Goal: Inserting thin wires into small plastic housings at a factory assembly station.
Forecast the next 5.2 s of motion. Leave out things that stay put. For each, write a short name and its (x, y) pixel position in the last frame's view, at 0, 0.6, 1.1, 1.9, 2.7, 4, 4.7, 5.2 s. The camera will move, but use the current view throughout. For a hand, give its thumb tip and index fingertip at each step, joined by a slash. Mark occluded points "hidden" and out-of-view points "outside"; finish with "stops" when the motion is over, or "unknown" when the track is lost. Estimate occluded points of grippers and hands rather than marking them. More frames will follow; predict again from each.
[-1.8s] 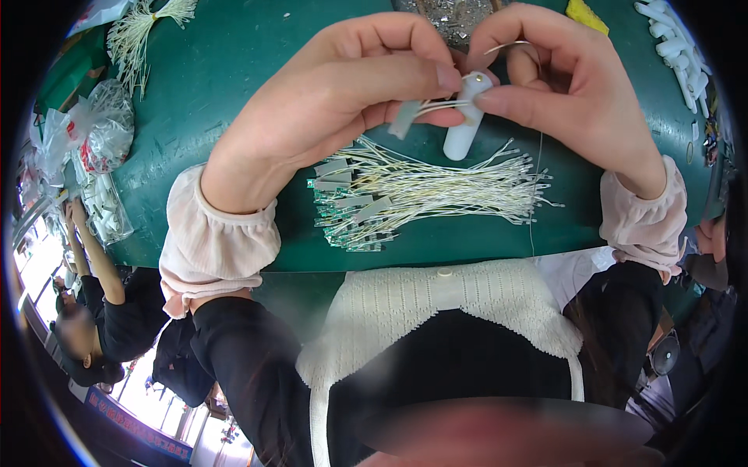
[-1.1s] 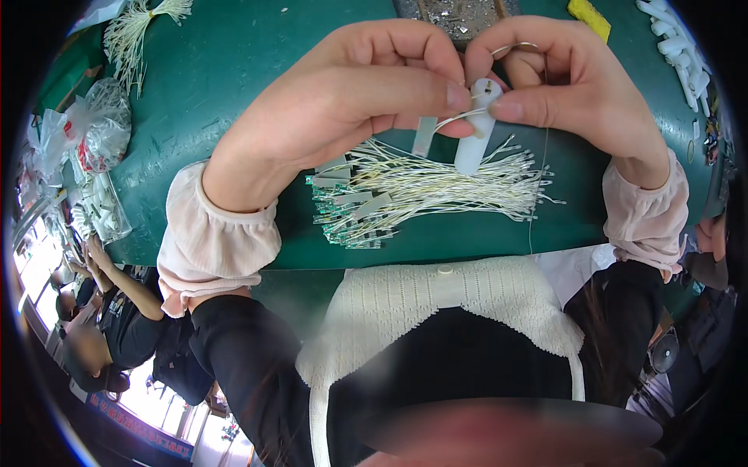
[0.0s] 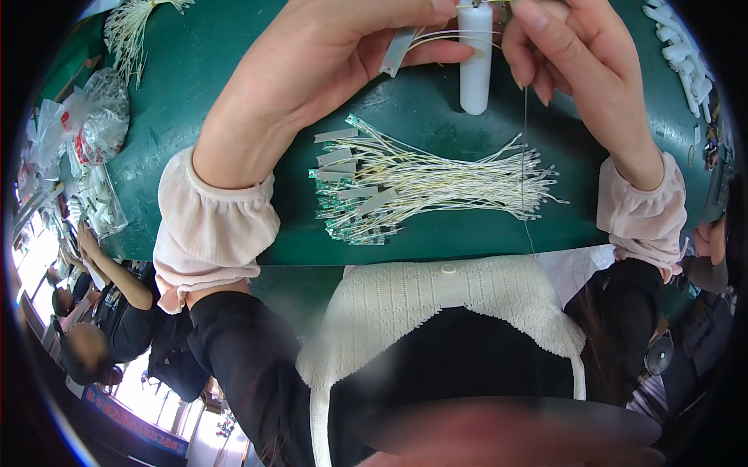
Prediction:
white plastic cylinder housing: (475, 58) (475, 60) (470, 77) (472, 81) (472, 104) (465, 83) (453, 56) (464, 52)
small circuit board with white wires: (430, 36) (428, 38) (428, 66) (431, 68) (436, 89) (443, 70) (433, 43) (443, 37)
thin solder wire: (525, 117) (527, 118) (534, 128) (533, 129) (531, 134) (534, 123) (516, 118) (520, 115)
left hand: outside outside/(445, 5) (439, 23)/(445, 27) (431, 41)/(439, 46) (437, 64)/(451, 61) (434, 34)/(439, 43) outside/(440, 4) outside/(446, 7)
right hand: (514, 2)/(517, 5) (516, 0)/(520, 4) (481, 69)/(482, 22) (482, 74)/(470, 32) (482, 92)/(471, 53) (524, 10)/(530, 17) (498, 5)/(499, 10) (513, 3)/(517, 4)

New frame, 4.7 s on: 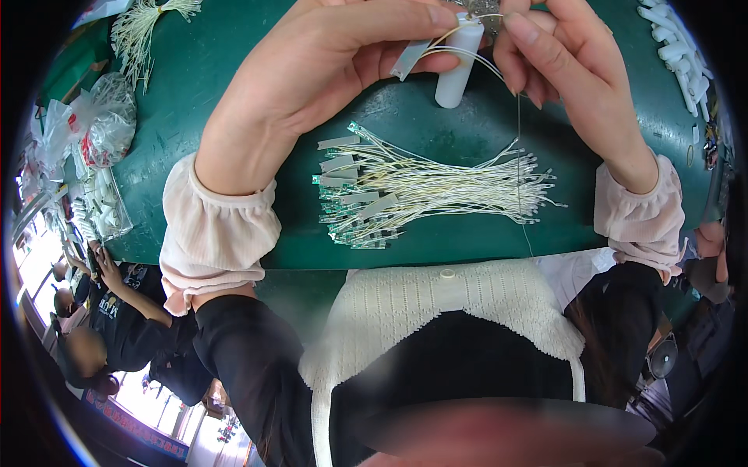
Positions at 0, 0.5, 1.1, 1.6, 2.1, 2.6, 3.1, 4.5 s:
white plastic cylinder housing: (458, 62) (469, 57) (470, 62) (452, 85) (194, 297) (260, 259) hidden hidden
small circuit board with white wires: (439, 49) (448, 44) (453, 49) (436, 82) (230, 263) hidden hidden hidden
thin solder wire: (519, 123) (523, 120) (527, 124) (538, 130) (555, 137) (550, 118) (578, 91) hidden
left hand: (434, 7)/(446, 12) (439, 8)/(451, 14) (450, 9)/(458, 17) (440, 41)/(429, 56) (171, 344)/(170, 328) (243, 278)/(233, 271) (323, 161)/(324, 132) (342, 104)/(346, 88)
right hand: (501, 13)/(502, 18) (515, 11)/(519, 11) (510, 18)/(512, 19) (574, 76)/(560, 61) (538, 50)/(539, 59) (537, 45)/(540, 53) (589, 0)/outside (670, 45)/(674, 42)

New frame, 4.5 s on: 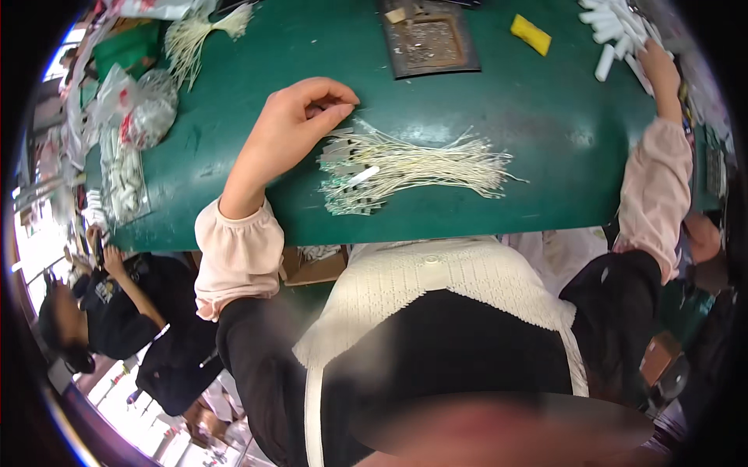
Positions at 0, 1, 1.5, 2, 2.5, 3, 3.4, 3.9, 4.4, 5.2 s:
thin solder wire: hidden hidden (479, 175) (479, 143) (482, 147) (483, 138) (470, 112) (478, 104) (461, 101) (462, 88)
white plastic cylinder housing: hidden outside (461, 96) (434, 105) (428, 93) (430, 83) (419, 73) (412, 61) (409, 47) (412, 47)
small circuit board with white wires: hidden (368, 173) (391, 125) (402, 119) (399, 108) (392, 94) (396, 76) (386, 60) (382, 49) (385, 48)
left hand: (346, 112)/(350, 102) (301, 159)/(308, 158) (386, 125)/(382, 116) (402, 104)/(406, 99) (413, 86)/(410, 86) (406, 61)/(405, 67) (394, 44)/(397, 53) (384, 29)/(388, 38) (374, 15)/(376, 21) (382, 18)/(385, 21)
right hand: (639, 44)/(643, 40) outside (464, 93)/(457, 74) (435, 123)/(439, 75) (412, 117)/(436, 67) (411, 99)/(433, 54) (440, 57)/(443, 25) (443, 22)/(449, 24) (433, 14)/(438, 22) (416, 22)/(415, 1)

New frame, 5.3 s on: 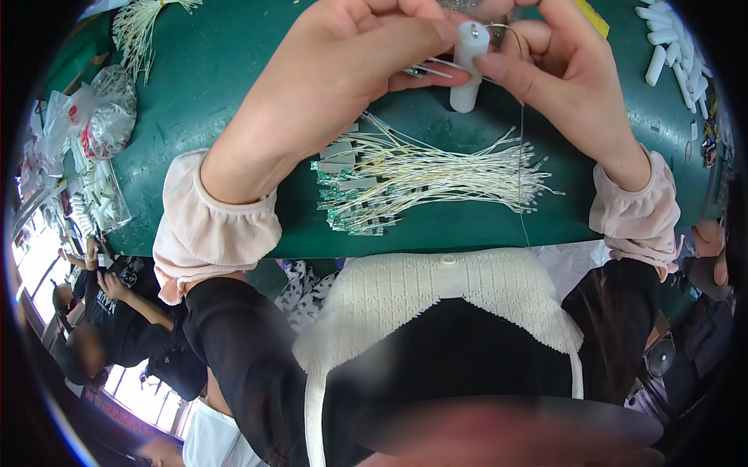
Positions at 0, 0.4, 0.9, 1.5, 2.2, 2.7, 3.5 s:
white plastic cylinder housing: (469, 67) (479, 75) (473, 84) (471, 90) (472, 84) (464, 65) (469, 46)
small circuit board with white wires: (429, 68) (457, 84) (460, 95) (462, 97) (457, 96) (446, 66) (449, 47)
left hand: (436, 22)/(439, 23) (439, 93)/(447, 84) (460, 75)/(465, 64) (414, 68)/(431, 60) (454, 67)/(463, 61) (437, 22)/(440, 19) (432, 18)/(432, 16)
right hand: (494, 74)/(499, 15) (481, 84)/(485, 41) (476, 97)/(492, 57) (490, 90)/(483, 44) (489, 78)/(462, 38) (515, 5)/(519, 13) (502, 4)/(501, 8)

